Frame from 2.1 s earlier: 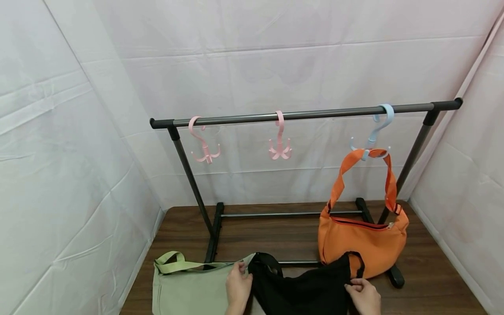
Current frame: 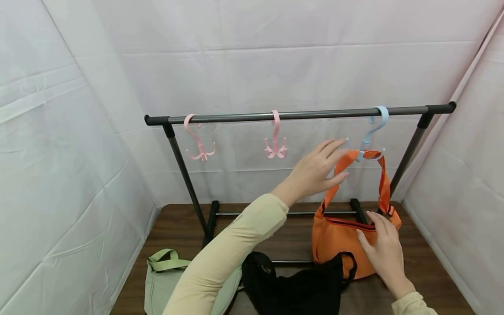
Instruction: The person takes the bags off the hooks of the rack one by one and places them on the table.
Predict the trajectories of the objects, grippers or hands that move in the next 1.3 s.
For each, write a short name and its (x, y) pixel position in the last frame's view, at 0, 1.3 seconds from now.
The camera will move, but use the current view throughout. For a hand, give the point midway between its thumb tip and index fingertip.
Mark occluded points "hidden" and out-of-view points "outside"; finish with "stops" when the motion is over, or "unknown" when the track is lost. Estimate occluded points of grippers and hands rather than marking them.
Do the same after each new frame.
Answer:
left hand: (339, 162) (387, 114)
right hand: (352, 219) (346, 210)

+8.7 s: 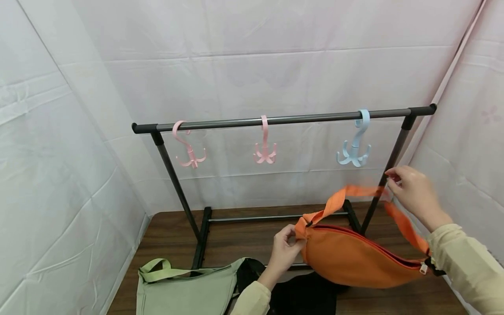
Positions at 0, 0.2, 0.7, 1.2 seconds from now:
orange shoulder bag: (361, 259) (359, 264) (340, 246) (323, 222)
left hand: (299, 233) (296, 231) (283, 222) (273, 208)
right hand: (377, 176) (376, 179) (391, 195) (378, 219)

